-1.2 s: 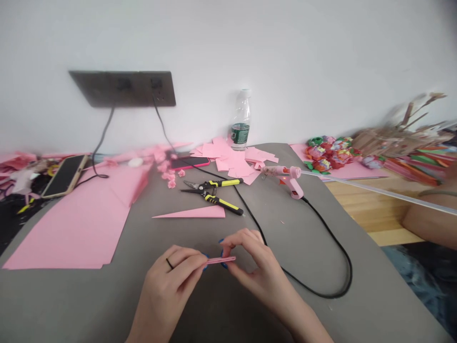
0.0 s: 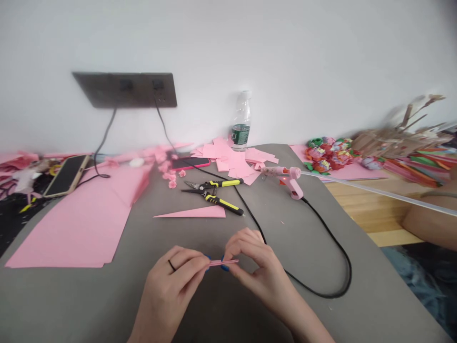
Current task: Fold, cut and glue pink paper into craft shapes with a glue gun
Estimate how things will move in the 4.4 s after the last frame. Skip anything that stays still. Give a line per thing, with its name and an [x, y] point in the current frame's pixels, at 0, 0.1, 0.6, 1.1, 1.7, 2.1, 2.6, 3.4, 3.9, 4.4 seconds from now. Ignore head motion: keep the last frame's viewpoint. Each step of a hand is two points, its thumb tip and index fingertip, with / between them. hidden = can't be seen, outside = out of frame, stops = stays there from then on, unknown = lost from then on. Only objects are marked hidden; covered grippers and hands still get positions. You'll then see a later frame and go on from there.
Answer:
folded pink paper strip: [214, 263] [213, 263] [206, 260] [206, 259] [207, 265] [209, 263] [205, 249] [202, 231] [202, 227] [202, 227]
left hand: [199, 260]/[211, 267] [199, 259]/[211, 267] [198, 259]/[205, 253] [196, 264]/[203, 258] [194, 263]/[199, 271] [196, 261]/[202, 268] [195, 249]/[198, 253] [185, 231]/[186, 232] [183, 226]/[184, 227] [182, 226]/[182, 226]
right hand: [225, 255]/[229, 268] [224, 254]/[228, 268] [227, 249]/[224, 234] [231, 242]/[232, 224] [228, 255]/[228, 256] [225, 254]/[227, 262] [225, 241]/[226, 246] [225, 221]/[227, 231] [228, 221]/[229, 227] [229, 221]/[228, 224]

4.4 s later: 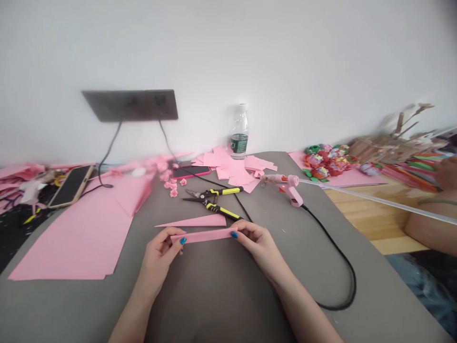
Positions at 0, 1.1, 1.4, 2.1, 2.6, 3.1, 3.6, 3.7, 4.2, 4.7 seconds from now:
left hand: [183, 236]/[184, 236] [184, 238]/[185, 237] [184, 239]/[185, 237] [169, 232]/[169, 233] [173, 236]/[170, 237] [177, 238]/[176, 231] [175, 239]/[177, 235] [176, 239]/[176, 239] [177, 239]/[176, 239] [172, 238]/[176, 239]

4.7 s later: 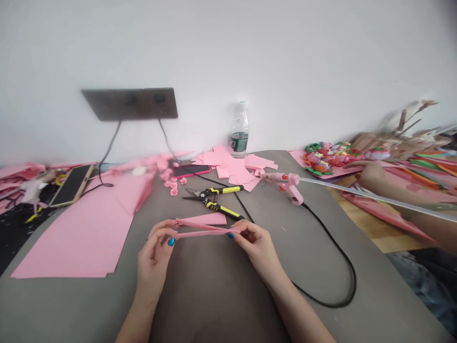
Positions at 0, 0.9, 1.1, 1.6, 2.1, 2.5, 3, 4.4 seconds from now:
folded pink paper strip: [204, 232] [205, 232] [205, 232] [205, 237] [207, 239] [207, 242] stops
left hand: [172, 237]/[177, 238] [173, 238]/[176, 237] [175, 237]/[177, 238] [180, 239]/[181, 241] [184, 242]/[182, 248] [191, 247]/[190, 250] [191, 246]/[195, 249] [194, 248]/[196, 251]

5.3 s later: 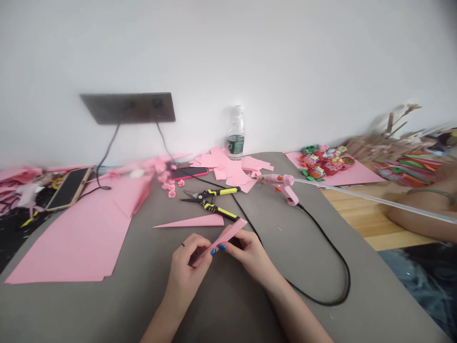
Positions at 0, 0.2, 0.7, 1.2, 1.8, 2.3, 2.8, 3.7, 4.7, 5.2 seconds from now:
folded pink paper strip: [220, 241] [219, 244] [217, 239] [216, 236] [197, 220] [194, 218] [189, 216] [205, 229] [214, 242] [214, 243]
yellow and black snips: [209, 201] [209, 201] [209, 201] [209, 201] [214, 202] [213, 203] [234, 205] hidden [242, 293] [241, 294]
left hand: [211, 246]/[212, 253] [209, 247]/[213, 253] [205, 245]/[209, 250] [208, 242]/[210, 247] [193, 232]/[197, 229] [194, 233]/[195, 227] [187, 230]/[190, 229] [196, 238]/[203, 241] [203, 250]/[212, 253] [203, 250]/[212, 254]
right hand: [218, 243]/[215, 245] [218, 244]/[215, 244] [213, 240]/[212, 240] [214, 240]/[214, 242] [234, 209]/[226, 195] [224, 215]/[221, 195] [243, 218]/[239, 207] unknown

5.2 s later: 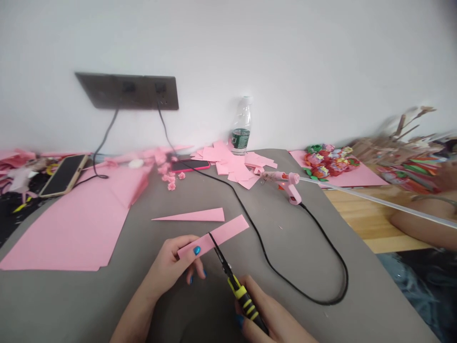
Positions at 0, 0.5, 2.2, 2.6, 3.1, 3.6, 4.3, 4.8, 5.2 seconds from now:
folded pink paper strip: [214, 238] [213, 238] [211, 239] [202, 254] [188, 232] [188, 195] [184, 193] stops
yellow and black snips: [239, 291] [240, 289] [239, 289] [241, 288] hidden hidden [275, 224] stops
left hand: [202, 245]/[210, 249] [203, 246]/[211, 250] [205, 248]/[204, 265] [211, 249]/[209, 265] [191, 233]/[199, 235] [189, 199]/[196, 188] [229, 233]/[234, 233] [222, 250]/[229, 232] [225, 246]/[230, 238]
right hand: [242, 323]/[231, 306] [242, 317]/[231, 303] [238, 315]/[229, 305] [240, 311]/[232, 304] unknown

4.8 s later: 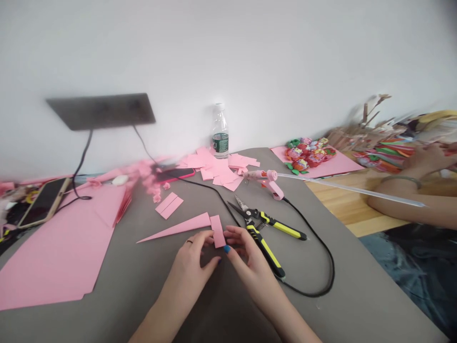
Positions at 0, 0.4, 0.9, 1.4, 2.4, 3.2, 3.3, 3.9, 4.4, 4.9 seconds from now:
left hand: [212, 257]/[218, 238] [213, 253]/[219, 244] [211, 249]/[218, 246] [209, 246]/[213, 238] [210, 242]/[213, 234] [203, 243]/[211, 239] stops
right hand: [225, 244]/[223, 231] [219, 254]/[216, 242] [218, 248]/[217, 244] [219, 247]/[216, 244] [217, 239]/[214, 240] [217, 244]/[217, 248] [216, 246]/[216, 249] [211, 244]/[212, 247] [208, 244]/[212, 245] [211, 240]/[208, 240]

